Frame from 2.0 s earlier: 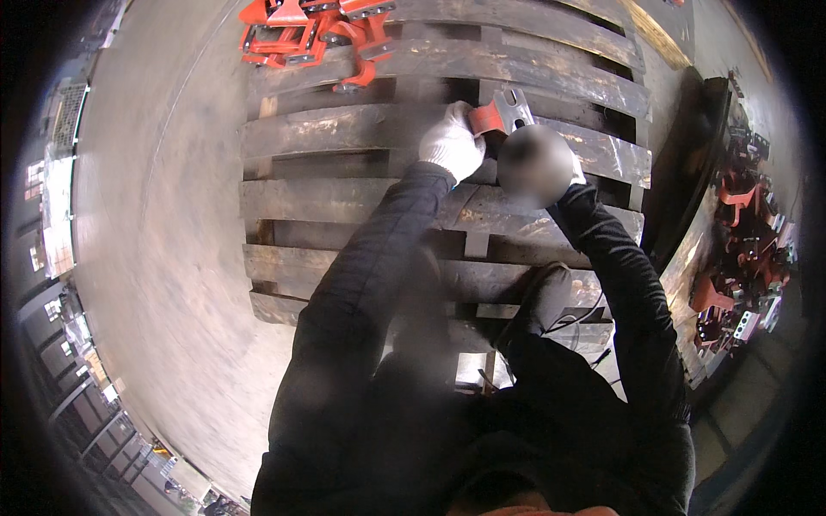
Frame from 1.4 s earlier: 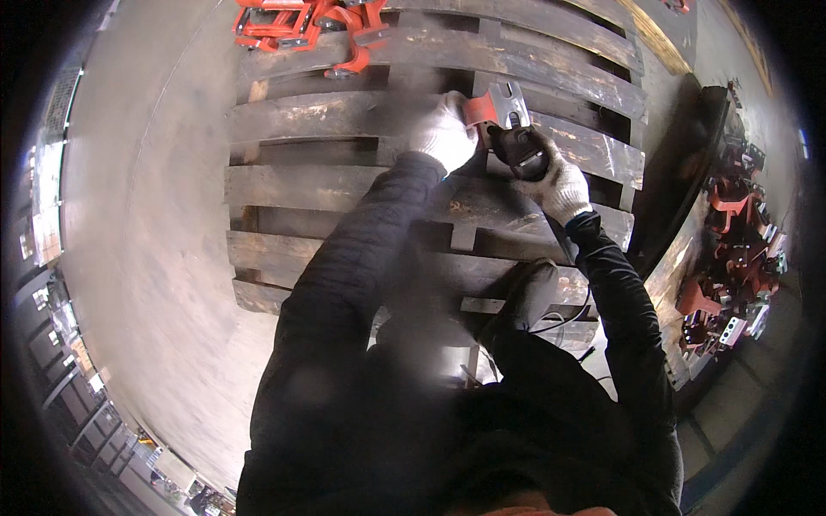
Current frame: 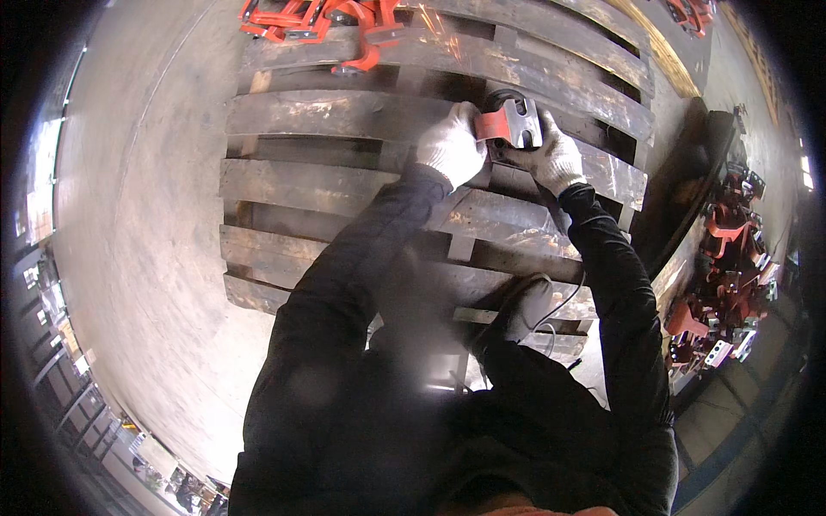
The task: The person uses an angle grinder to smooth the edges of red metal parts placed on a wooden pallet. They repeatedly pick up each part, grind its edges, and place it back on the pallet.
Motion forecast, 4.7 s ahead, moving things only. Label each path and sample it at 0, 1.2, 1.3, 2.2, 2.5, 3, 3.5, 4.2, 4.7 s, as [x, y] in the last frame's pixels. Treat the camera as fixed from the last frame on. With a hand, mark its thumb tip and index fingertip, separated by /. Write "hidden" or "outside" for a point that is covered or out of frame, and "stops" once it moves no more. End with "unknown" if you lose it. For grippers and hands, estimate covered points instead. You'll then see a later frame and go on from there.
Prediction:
black angle grinder: [521, 148] [573, 234] [596, 217] [578, 189] [574, 174] [590, 190] [592, 193] [602, 170] [575, 144]
red metal bracket: hidden hidden hidden outside outside outside outside [484, 133] [490, 131]
right hand: [507, 151]/[536, 107] [560, 241]/[594, 193] [576, 250]/[610, 204] [558, 212]/[591, 175] [556, 196]/[592, 165] [571, 208]/[608, 182] [573, 213]/[613, 184] [588, 181]/[612, 150] [579, 139]/[571, 136]

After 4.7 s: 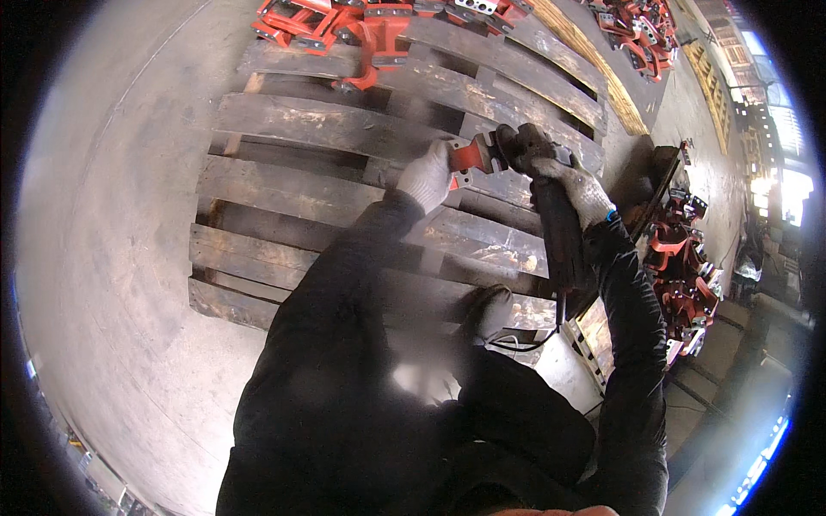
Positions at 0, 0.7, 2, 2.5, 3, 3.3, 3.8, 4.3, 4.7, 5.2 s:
black angle grinder: [542, 170] [543, 188] [543, 173] [541, 179] [548, 182] [542, 170] [534, 176] [552, 190] [556, 217] [512, 194]
red metal bracket: [469, 156] [475, 158] [473, 158] [473, 158] [475, 158] [474, 156] [471, 158] [473, 157] [457, 151] [438, 215]
left hand: [448, 160]/[440, 155] [452, 163]/[450, 153] [451, 168]/[452, 154] [453, 169]/[451, 154] [450, 168]/[450, 154] [450, 167]/[448, 152] [453, 170]/[450, 154] [453, 163]/[447, 155] [440, 166]/[425, 143] [428, 210]/[430, 209]
right hand: [546, 166]/[538, 164] [522, 213]/[551, 164] [522, 191]/[548, 147] [523, 204]/[550, 158] [529, 206]/[558, 160] [523, 193]/[552, 147] [517, 198]/[541, 153] [553, 209]/[549, 193] [540, 232]/[568, 198] [494, 211]/[523, 172]

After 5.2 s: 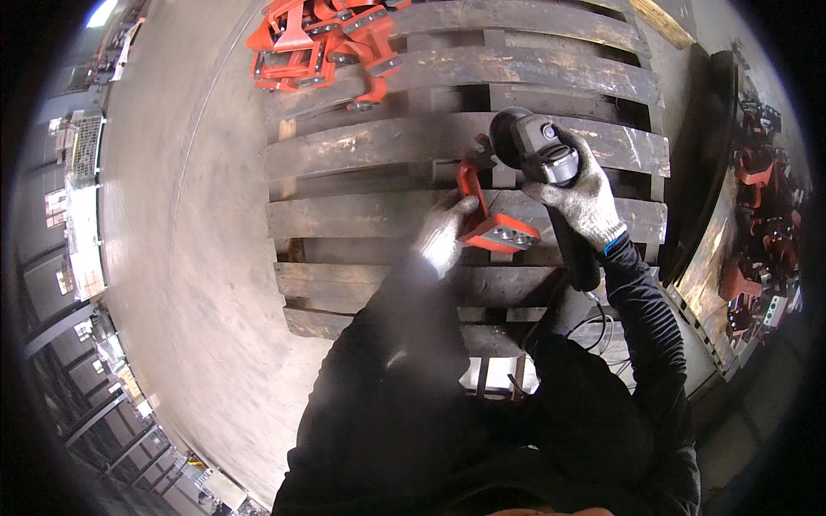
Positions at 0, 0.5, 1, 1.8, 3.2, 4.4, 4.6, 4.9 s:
black angle grinder: [549, 161] [564, 174] [519, 165] [524, 166] [533, 183] [537, 174] [512, 161] [510, 164]
red metal bracket: [480, 206] [470, 195] [505, 209] [502, 204] [430, 157] [448, 155] stops
left hand: [471, 202]/[477, 200] [464, 191]/[471, 184] [486, 205]/[501, 205] [473, 196]/[497, 195] [425, 157]/[419, 156] [424, 152]/[433, 156] [439, 160]/[451, 155] [437, 163]/[448, 159]
right hand: [531, 187]/[556, 131] [546, 197]/[569, 149] [519, 213]/[535, 143] [531, 212]/[543, 157] [521, 220]/[543, 154] [523, 209]/[546, 147] [502, 196]/[523, 127] [504, 201]/[522, 133]

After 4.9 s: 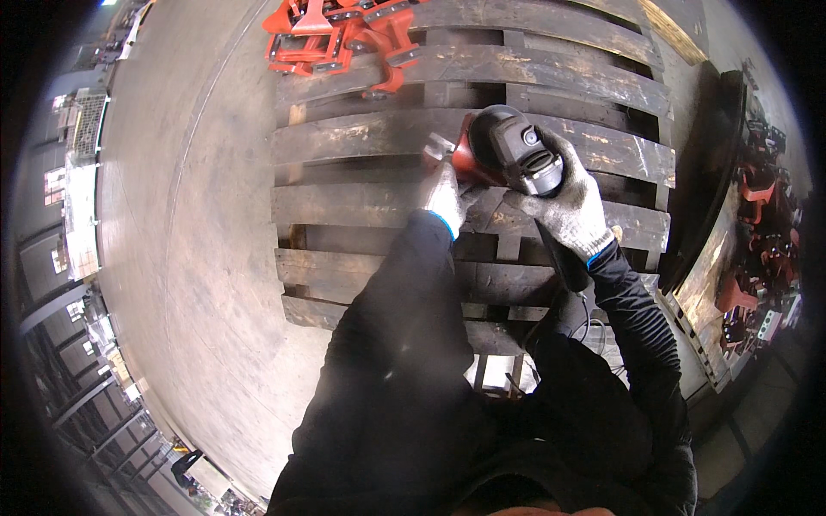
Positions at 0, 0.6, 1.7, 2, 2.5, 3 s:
black angle grinder: [529, 161] [543, 185] [592, 157] [567, 131] [550, 127] [568, 182]
red metal bracket: [461, 156] [451, 150] [479, 123] [494, 128] [496, 129] [504, 123]
left hand: [450, 157]/[461, 154] [424, 147]/[441, 146] [475, 129]/[453, 114] [488, 141]/[472, 122] [493, 143]/[477, 123] [494, 138]/[482, 120]
right hand: [521, 197]/[543, 132] [530, 216]/[556, 159] [574, 181]/[599, 137] [551, 149]/[570, 106] [524, 113]/[529, 85] [561, 201]/[558, 176]

